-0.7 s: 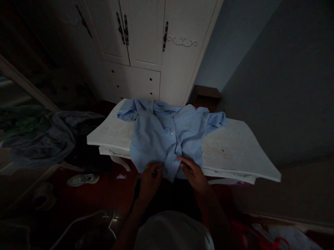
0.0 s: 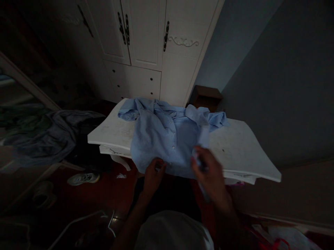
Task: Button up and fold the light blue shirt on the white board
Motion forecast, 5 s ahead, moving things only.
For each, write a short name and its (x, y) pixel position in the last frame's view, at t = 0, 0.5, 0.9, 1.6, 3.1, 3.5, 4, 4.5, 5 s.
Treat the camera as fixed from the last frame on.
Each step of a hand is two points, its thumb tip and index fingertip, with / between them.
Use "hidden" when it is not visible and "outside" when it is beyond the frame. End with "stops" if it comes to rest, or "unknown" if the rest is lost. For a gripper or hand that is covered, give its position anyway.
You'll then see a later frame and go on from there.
left hand: (164, 164)/(163, 162) (169, 168)/(169, 166) (171, 169)/(173, 168) (169, 165)/(166, 162) (178, 160)/(177, 165) stops
right hand: (197, 161)/(198, 148) (173, 169)/(170, 162) (169, 167)/(173, 168) unknown

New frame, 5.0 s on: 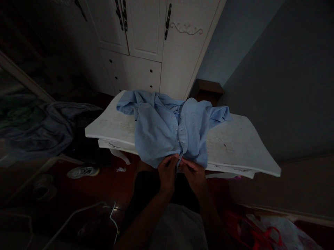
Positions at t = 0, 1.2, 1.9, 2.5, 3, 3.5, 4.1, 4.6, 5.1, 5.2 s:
left hand: (178, 156)/(179, 158) (179, 158)/(179, 161) (181, 165)/(182, 157) (179, 163)/(183, 159) (180, 162)/(180, 158) (177, 158)/(179, 157) stops
right hand: (181, 163)/(177, 158) (181, 160)/(179, 160) (182, 160)/(178, 157) (183, 160)/(178, 155) (181, 159)/(176, 155) (181, 155)/(177, 156) (182, 158)/(177, 153) stops

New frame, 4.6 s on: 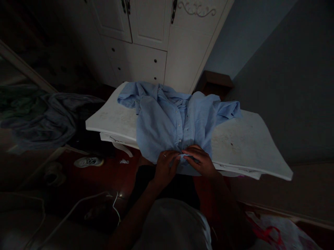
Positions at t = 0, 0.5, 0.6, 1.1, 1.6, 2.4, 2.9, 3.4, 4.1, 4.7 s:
right hand: (184, 158)/(179, 152) (184, 158)/(179, 152) (184, 158)/(180, 152) (184, 158)/(180, 153) (187, 159)/(183, 157) (186, 159)/(182, 156) (188, 157)/(182, 155) (186, 157)/(180, 151) (184, 162)/(181, 160) (185, 161)/(182, 162)

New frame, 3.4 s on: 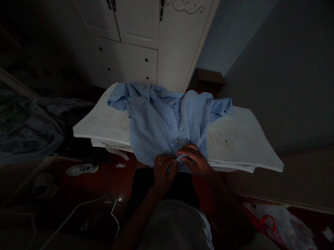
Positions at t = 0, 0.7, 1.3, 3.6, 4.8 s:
light blue button-up shirt: (169, 124) (170, 125) (169, 126) (170, 132) (168, 139)
left hand: (176, 162)/(178, 161) (176, 162)/(177, 161) (178, 162)/(178, 159) (141, 164)/(140, 163) unknown
right hand: (182, 159)/(176, 153) (180, 164)/(177, 162) (181, 163)/(178, 164) (200, 169)/(200, 168) (224, 183)/(216, 188)

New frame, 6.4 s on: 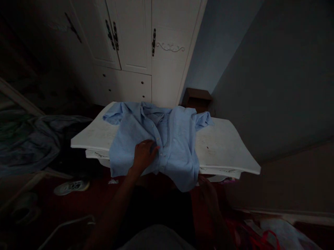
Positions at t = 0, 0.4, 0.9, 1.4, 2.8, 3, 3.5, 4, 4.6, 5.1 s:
left hand: (159, 147)/(156, 142) (161, 144)/(156, 140) (167, 153)/(157, 141) (161, 149)/(157, 141) (159, 150)/(161, 151) (160, 151)/(162, 150) (160, 152)/(162, 151) (160, 152)/(161, 151) (163, 157)/(161, 150) (160, 154)/(162, 150)
right hand: (200, 182)/(199, 181) (197, 165)/(198, 165) (200, 159)/(199, 160) (194, 158)/(194, 154) (161, 152)/(158, 153) (163, 153)/(158, 152) (164, 154)/(160, 154) stops

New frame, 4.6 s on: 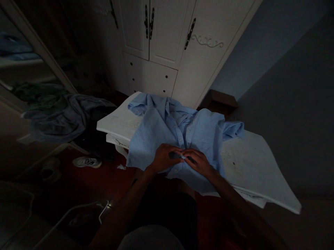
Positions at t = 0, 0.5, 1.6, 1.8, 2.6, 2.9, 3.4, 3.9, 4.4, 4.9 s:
light blue button-up shirt: (178, 139) (178, 138) (178, 138) (176, 138) (177, 139) (177, 139) (177, 142) (178, 143) (177, 146) (182, 142)
left hand: (184, 161)/(183, 153) (180, 157)/(182, 152) (180, 155)/(181, 153) (180, 155)/(180, 153) (179, 155)/(179, 150) (179, 158)/(179, 152) (166, 163)/(167, 150) (134, 156)/(128, 151) (117, 160)/(115, 160) (157, 146)/(160, 144)
right hand: (184, 158)/(182, 158) (185, 157)/(182, 157) (187, 154)/(186, 155) (184, 157)/(181, 158) (183, 157)/(182, 161) (182, 155)/(183, 154) (196, 167)/(199, 154) (204, 167)/(208, 153) (218, 170)/(216, 160) (212, 157)/(205, 150)

